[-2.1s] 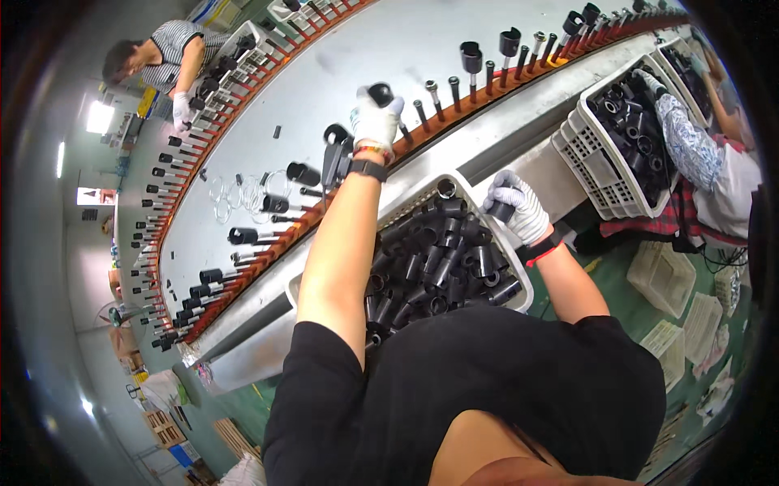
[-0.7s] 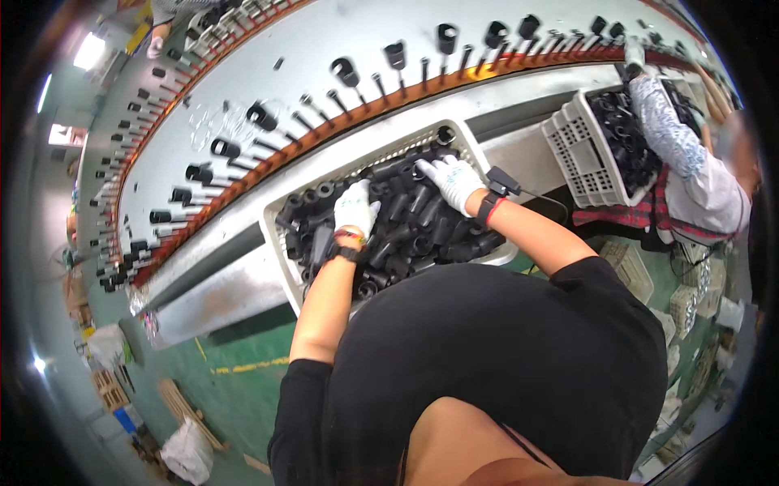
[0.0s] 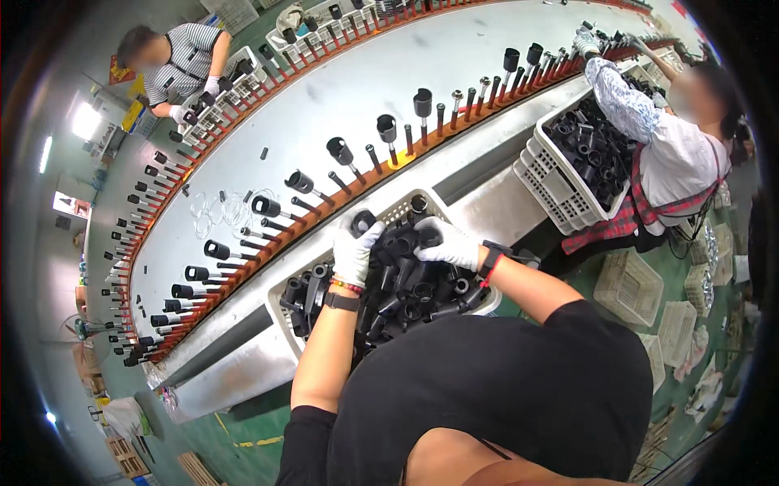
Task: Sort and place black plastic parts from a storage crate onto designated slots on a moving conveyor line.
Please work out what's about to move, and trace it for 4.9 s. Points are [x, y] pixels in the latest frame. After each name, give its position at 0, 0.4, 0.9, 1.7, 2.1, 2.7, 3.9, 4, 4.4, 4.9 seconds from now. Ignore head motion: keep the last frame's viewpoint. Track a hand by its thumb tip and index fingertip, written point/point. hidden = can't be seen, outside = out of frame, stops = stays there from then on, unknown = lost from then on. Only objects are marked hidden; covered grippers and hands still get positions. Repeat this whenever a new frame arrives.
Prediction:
black plastic tube part: [363, 224] [417, 134] [390, 130] [351, 164] [318, 183] [318, 183] hidden hidden hidden hidden
black plastic tube part: [427, 238] [495, 193] [503, 147] [489, 87] [429, 117] [429, 117] [429, 117] [429, 117] [429, 117] hidden
black plastic tube part: hidden hidden hidden hidden hidden [480, 236] [524, 205] [524, 200] [496, 109] hidden
black plastic tube part: hidden hidden hidden hidden hidden hidden [396, 326] [401, 326] [470, 308] hidden
left hand: [382, 224]/[369, 213] [438, 133]/[426, 124] [407, 123]/[399, 123] [376, 162]/[357, 161] [443, 253]/[429, 244] [387, 275]/[371, 261] [404, 323]/[391, 316] [409, 322]/[396, 315] [480, 307]/[468, 301] [511, 284]/[501, 279]
right hand: [419, 254]/[418, 235] [461, 242]/[467, 233] [468, 221]/[472, 214] [474, 107]/[481, 101] [470, 237]/[461, 227] [476, 250]/[472, 231] [520, 190]/[514, 194] [521, 183]/[515, 187] [491, 100]/[490, 101] [469, 99]/[463, 97]

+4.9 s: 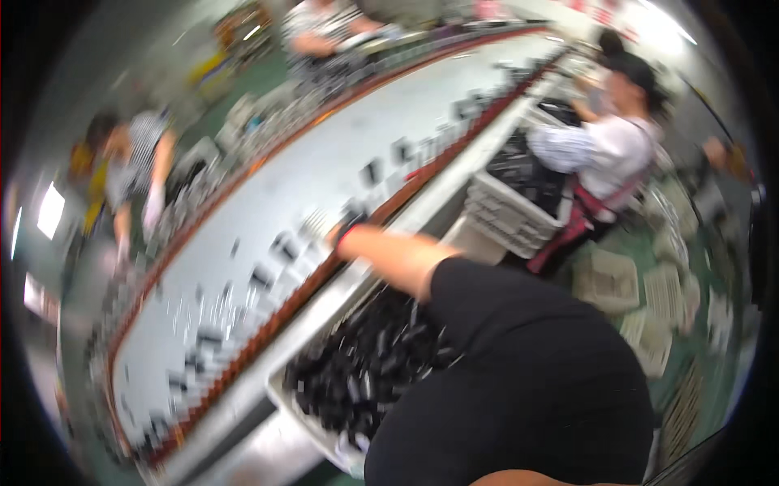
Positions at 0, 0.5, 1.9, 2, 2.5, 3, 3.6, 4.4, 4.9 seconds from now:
black plastic tube part: hidden hidden hidden hidden [471, 279] [424, 144] [382, 188] stops
left hand: [352, 430]/[336, 427] [395, 387]/[379, 375] [421, 412]/[399, 389] [422, 410]/[399, 387] [378, 441]/[363, 440] [437, 440]/[438, 437] [438, 441]/[439, 438] [372, 449]/[365, 446] [426, 409]/[402, 400]
right hand: [307, 222]/[304, 218] [368, 411]/[340, 394] [412, 269]/[407, 252] [452, 310]/[449, 297] [469, 297]/[459, 281] [414, 137]/[419, 132] [395, 247]/[392, 224] [459, 175]/[461, 174] [392, 171]/[396, 159]

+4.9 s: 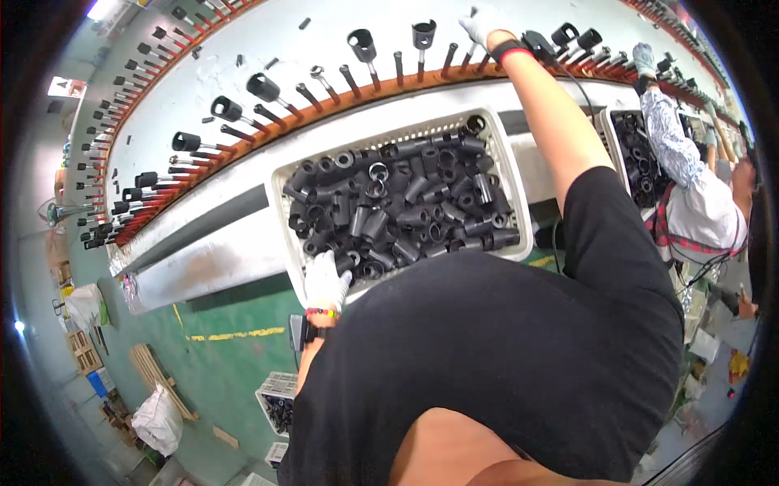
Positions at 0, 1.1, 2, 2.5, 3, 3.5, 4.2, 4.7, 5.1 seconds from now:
black plastic tube part: hidden [470, 80] [517, 20] [469, 17] [366, 54] [340, 58] [340, 58] [340, 58] hidden
black plastic tube part: hidden [500, 166] [569, 110] [601, 54] [574, 46] [535, 38] stops
black plastic tube part: hidden hidden hidden hidden hidden hidden [531, 99] [589, 50] [548, 36]
left hand: [349, 272]/[330, 250] [405, 116]/[379, 100] [470, 47]/[460, 40] [424, 51]/[412, 46] [357, 86]/[322, 71] [410, 208]/[403, 190] [393, 224]/[397, 189] [389, 214]/[398, 192] [387, 203]/[398, 188]
right hand: [462, 24]/[472, 19] [494, 173]/[495, 150] [577, 105]/[576, 103] [593, 41]/[598, 46] [544, 33]/[554, 31] [479, 175]/[476, 169] [506, 107]/[510, 97] [577, 38]/[586, 43] [531, 33]/[542, 34]

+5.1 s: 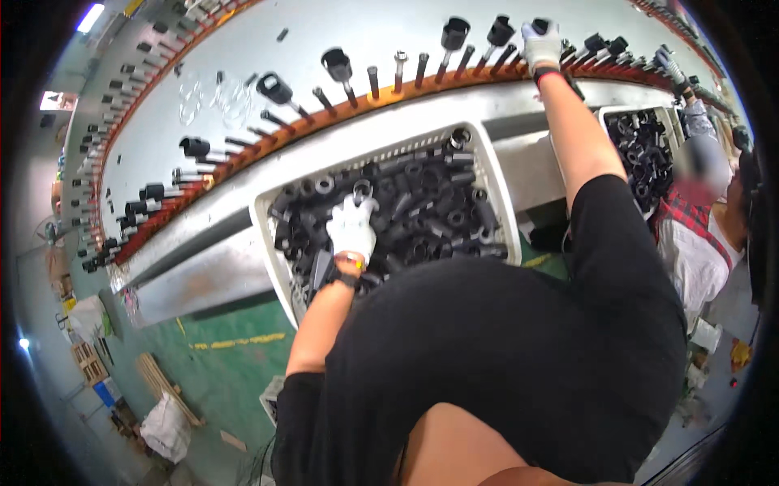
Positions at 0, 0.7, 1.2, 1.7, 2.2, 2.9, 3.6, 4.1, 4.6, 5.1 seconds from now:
black plastic tube part: [540, 27] [384, 69] [384, 69] [384, 69] [384, 69] hidden hidden hidden hidden hidden
black plastic tube part: hidden [389, 207] [462, 154] [555, 51] hidden hidden hidden hidden hidden hidden
black plastic tube part: hidden [350, 231] [354, 229] [341, 267] [389, 222] [380, 263] [372, 299] [384, 269] [424, 259] [652, 82]
black plastic tube part: hidden hidden hidden hidden hidden hidden [568, 39] [514, 31] [441, 36] [441, 36]
left hand: [361, 226]/[372, 210] [376, 235]/[346, 201] [362, 230]/[350, 206] [347, 271]/[336, 260] [371, 218]/[376, 223] [427, 275]/[428, 260] [387, 301]/[386, 282] [391, 266]/[383, 249] [426, 251]/[422, 235] [367, 295]/[350, 264]
right hand: [521, 24]/[534, 24] [380, 234]/[385, 199] [463, 156]/[453, 146] [558, 36]/[565, 42] [488, 33]/[490, 34] [474, 201]/[482, 176] [575, 27]/[571, 22] [509, 18]/[501, 20] [426, 265]/[415, 232] [634, 58]/[639, 60]

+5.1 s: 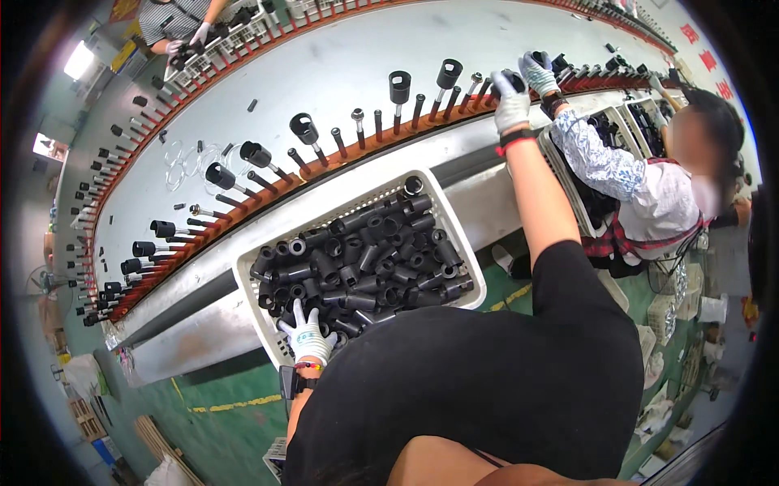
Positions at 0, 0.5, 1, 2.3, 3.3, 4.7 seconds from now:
black plastic tube part: [512, 83] [445, 75] [381, 95] hidden hidden hidden
black plastic tube part: hidden hidden hidden [443, 64] [322, 103] hidden
black plastic tube part: hidden hidden hidden hidden [368, 238] [377, 67]
left hand: [334, 340]/[315, 313] [315, 344]/[307, 314] [323, 348]/[308, 320] [317, 344]/[303, 321] [308, 349]/[276, 315] [311, 330]/[300, 324]
right hand: [495, 74]/[502, 73] [425, 75]/[429, 80] [368, 175]/[365, 152] [428, 69]/[434, 69] [361, 259]/[360, 236] [386, 269]/[384, 259]

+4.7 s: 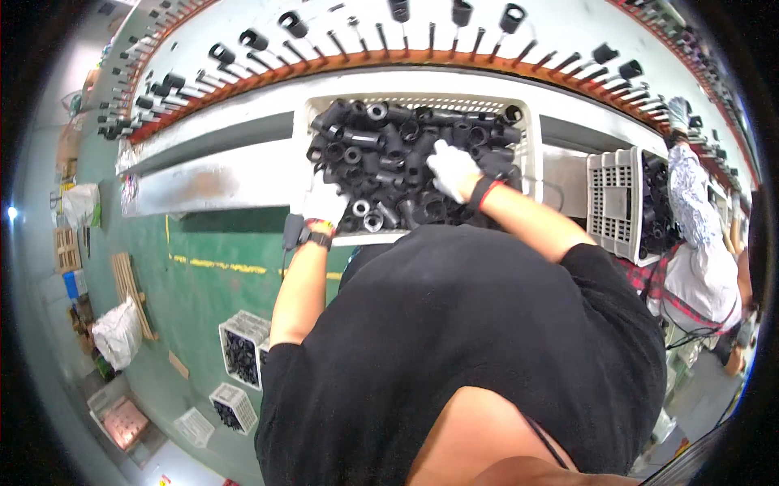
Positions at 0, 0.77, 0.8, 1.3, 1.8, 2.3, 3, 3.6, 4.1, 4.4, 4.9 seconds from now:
black plastic tube part: hidden [625, 72] [618, 67] [563, 34] [515, 24] [515, 24] [515, 24] hidden hidden hidden hidden
black plastic tube part: hidden hidden hidden hidden hidden hidden [549, 44] [518, 22] [472, 11] stops
black plastic tube part: hidden hidden hidden hidden hidden hidden [376, 206] [388, 153] [482, 112] [622, 64] [558, 31]
left hand: [353, 192]/[345, 183] [362, 206]/[353, 202] [361, 209]/[353, 205] [361, 197]/[353, 194] [356, 206]/[359, 201] [375, 221]/[368, 214] [382, 227]/[377, 219] [385, 172]/[374, 166] [421, 171]/[420, 183] [409, 181]/[411, 183] [416, 159]/[417, 136]
right hand: [444, 167]/[446, 160] [613, 61]/[616, 65] [602, 57]/[605, 61] [553, 37]/[566, 35] [495, 145]/[495, 128] [482, 148]/[482, 133] [556, 42]/[564, 43] [504, 22]/[513, 14] [470, 134]/[463, 114] [606, 53]/[608, 58] [546, 35]/[554, 28]

